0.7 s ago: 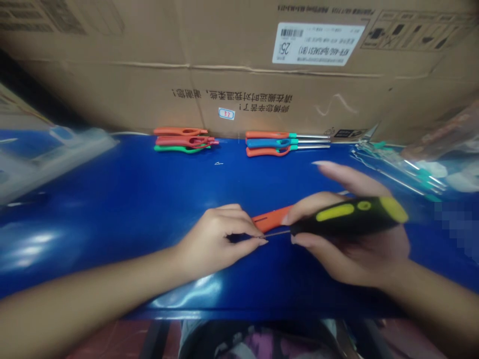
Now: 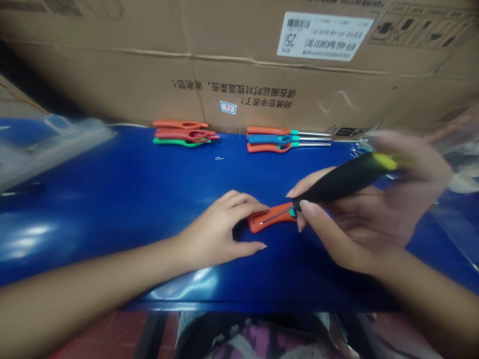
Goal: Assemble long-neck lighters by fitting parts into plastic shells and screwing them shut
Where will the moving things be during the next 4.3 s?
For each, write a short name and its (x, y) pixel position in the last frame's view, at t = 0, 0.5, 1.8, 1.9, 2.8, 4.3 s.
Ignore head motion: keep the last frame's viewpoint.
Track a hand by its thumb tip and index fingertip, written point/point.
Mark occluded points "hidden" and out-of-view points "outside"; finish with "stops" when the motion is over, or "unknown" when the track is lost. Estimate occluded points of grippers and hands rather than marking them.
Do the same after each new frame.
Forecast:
black and yellow screwdriver: (319, 211) (312, 195) (301, 204) (298, 194) (306, 209) (300, 206)
left hand: (265, 245)/(271, 212) (259, 238)/(274, 218) (263, 239)/(275, 222) (264, 241)/(275, 221) (264, 241)/(275, 224) (264, 240)/(276, 226)

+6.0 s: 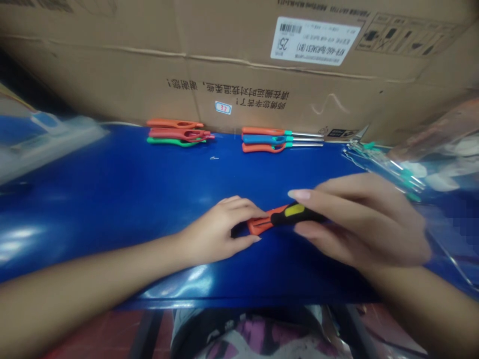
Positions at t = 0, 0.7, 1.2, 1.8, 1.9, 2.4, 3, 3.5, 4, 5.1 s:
black and yellow screwdriver: hidden (287, 207) (281, 195) (284, 206) (283, 195) (276, 214) (337, 189) (410, 164) (374, 148) hidden
orange long-neck lighter: (269, 220) (267, 222) (274, 218) (275, 223) (278, 223) (269, 227) (317, 232) (384, 207) (352, 194) (266, 125)
left hand: (259, 238)/(271, 221) (259, 238)/(270, 223) (260, 238)/(269, 222) (259, 237)/(268, 224) (260, 237)/(269, 221) (262, 235)/(263, 229) (259, 229)/(263, 214) (265, 223)/(273, 195) (301, 198)/(307, 191) (262, 124)/(259, 122)

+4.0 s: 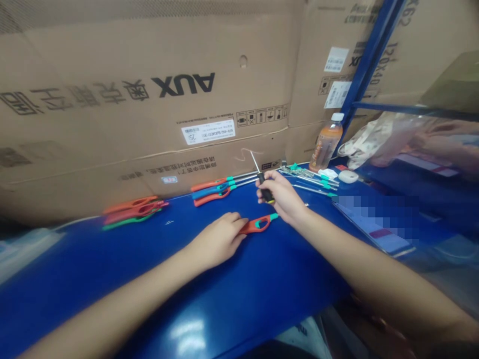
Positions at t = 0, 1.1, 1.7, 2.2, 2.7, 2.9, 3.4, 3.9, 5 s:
black and yellow screwdriver: (264, 185) hidden (297, 196) stops
orange long-neck lighter: (253, 226) (208, 182) stops
red lighter shell half: (133, 211) (133, 211) (133, 211) (146, 210) (152, 208) (193, 244) (208, 251) (213, 235) (211, 243)
red lighter shell half: (133, 215) (133, 215) (133, 215) (146, 213) (153, 213) (195, 251) (211, 256) (216, 243) (218, 266)
left hand: (245, 234)/(251, 225) (204, 183)/(203, 181) (188, 214)/(191, 206) (148, 218)/(146, 215) (159, 222)/(158, 219) (201, 257)/(203, 252) (214, 264)/(215, 242) (207, 254)/(210, 232) (209, 264)/(217, 250)
right hand: (260, 185)/(268, 177) (282, 195)/(286, 188) (255, 205)/(253, 203) (243, 226)/(246, 228) (236, 227)/(230, 225) (227, 254)/(216, 249) (232, 262)/(239, 257) (236, 223)/(244, 229) (234, 251)/(236, 247)

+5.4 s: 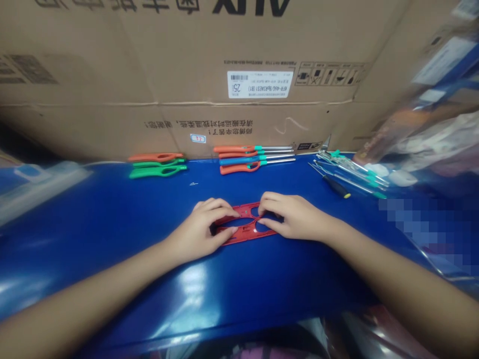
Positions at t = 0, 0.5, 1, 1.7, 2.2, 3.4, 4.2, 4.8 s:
red lighter shell half: (243, 210) (240, 206) (232, 205) (222, 207) stops
red lighter shell half: (245, 232) (243, 226) (232, 226) (223, 229) stops
metal lighter neck with wires: hidden hidden (337, 161) (272, 209) (265, 218) (266, 222) stops
left hand: (236, 228)/(242, 219) (231, 223)/(235, 214) (219, 220)/(224, 214) (205, 223)/(211, 220) (223, 225)/(228, 224) stops
right hand: (261, 224)/(261, 219) (333, 174)/(334, 168) (336, 167)/(334, 163) (272, 212)/(273, 212) (263, 224)/(273, 222) (269, 225)/(271, 226) (269, 227)/(271, 230) (268, 227)/(267, 233)

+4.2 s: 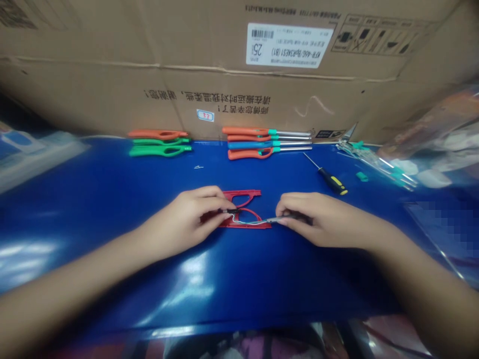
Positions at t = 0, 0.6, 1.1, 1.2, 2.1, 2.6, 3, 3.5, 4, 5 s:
right hand: (281, 221)/(282, 225) (280, 221)/(276, 226) (278, 222)/(273, 222) (275, 222)/(270, 221) (280, 214)/(276, 217) (279, 218)/(272, 221) (279, 218)/(271, 222) (278, 220)/(273, 222) (279, 221)/(274, 223) (276, 221)/(268, 217)

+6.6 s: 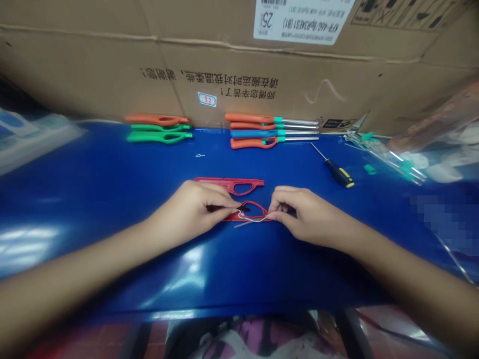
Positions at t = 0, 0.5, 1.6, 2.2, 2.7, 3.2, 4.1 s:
left hand: (238, 210)/(245, 211) (236, 211)/(245, 212) (238, 216)/(244, 209) (242, 218)/(249, 197) (245, 218)/(251, 204) (239, 220)/(252, 211) (241, 220)/(250, 219)
right hand: (270, 213)/(274, 219) (276, 209)/(278, 215) (278, 222)/(277, 225) (268, 218)/(263, 213) (265, 221)/(262, 214) (280, 230)/(271, 232) (265, 214)/(267, 219)

